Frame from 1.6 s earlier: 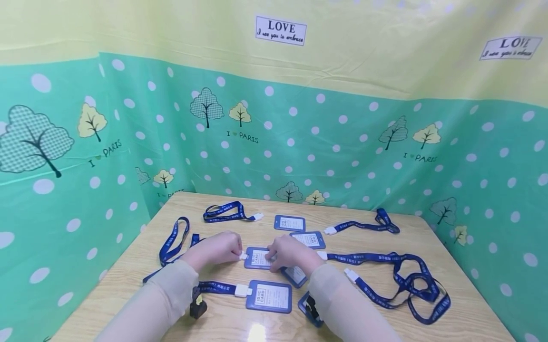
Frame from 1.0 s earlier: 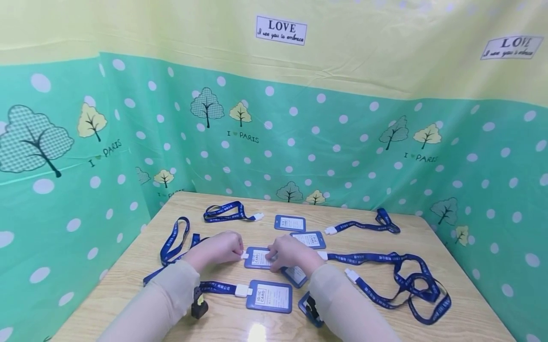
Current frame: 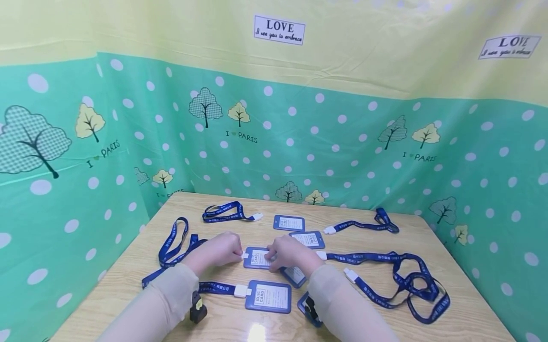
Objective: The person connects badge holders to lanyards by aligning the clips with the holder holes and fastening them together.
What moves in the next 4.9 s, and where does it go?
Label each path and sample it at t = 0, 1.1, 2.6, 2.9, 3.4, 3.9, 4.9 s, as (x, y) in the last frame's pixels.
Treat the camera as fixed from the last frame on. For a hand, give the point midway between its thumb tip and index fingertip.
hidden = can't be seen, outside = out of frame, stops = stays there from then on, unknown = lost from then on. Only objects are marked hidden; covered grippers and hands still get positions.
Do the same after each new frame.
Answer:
left hand: (236, 263) (236, 263) (245, 228) (246, 213) (250, 197) (257, 197) (260, 213)
right hand: (262, 267) (262, 271) (276, 228) (287, 210) (299, 192) (297, 191) (286, 210)

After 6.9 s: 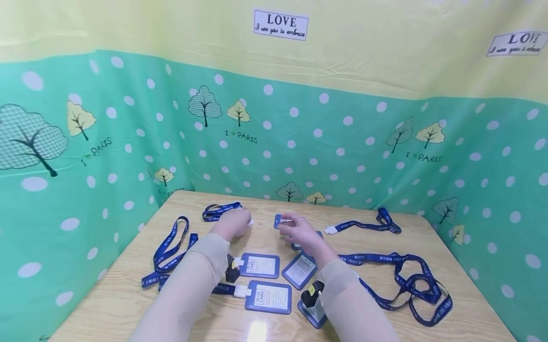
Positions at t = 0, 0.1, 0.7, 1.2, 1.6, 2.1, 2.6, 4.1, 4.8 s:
blue lanyard with white clip: (222, 211) (219, 212) (217, 218) (216, 220) (216, 218) (215, 217) (212, 216) stops
left hand: (243, 227) (242, 228) (236, 235) (237, 239) (238, 238) (235, 240) stops
right hand: (277, 222) (274, 224) (265, 235) (262, 236) (262, 236) (262, 238) (262, 238) (294, 203) (291, 225)

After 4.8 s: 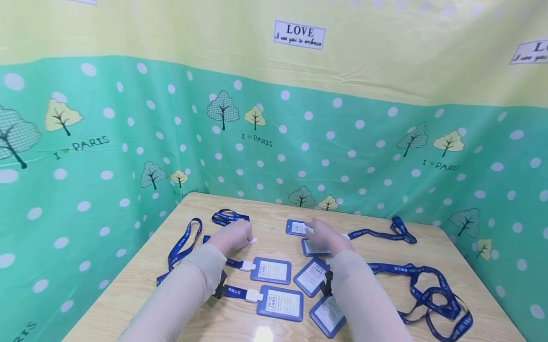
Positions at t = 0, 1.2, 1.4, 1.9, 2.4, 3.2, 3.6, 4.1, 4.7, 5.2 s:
blue badge holder: (301, 228) (284, 231) (283, 233) (281, 239) (279, 243) stops
right hand: (303, 230) (287, 241) (286, 243) (285, 249) (283, 254) (281, 242) (280, 249) (282, 253) stops

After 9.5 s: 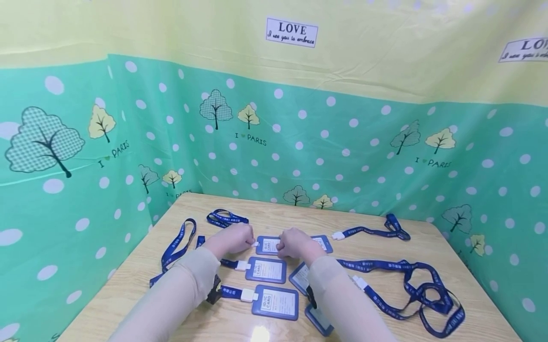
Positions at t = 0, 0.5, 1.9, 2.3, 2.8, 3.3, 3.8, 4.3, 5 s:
left hand: (249, 248) (250, 248) (251, 248) (251, 248) (251, 247) (250, 244) (257, 222) (264, 210) (277, 209)
right hand: (274, 256) (274, 256) (273, 257) (273, 257) (273, 256) (274, 246) (286, 223) (301, 209) (322, 208)

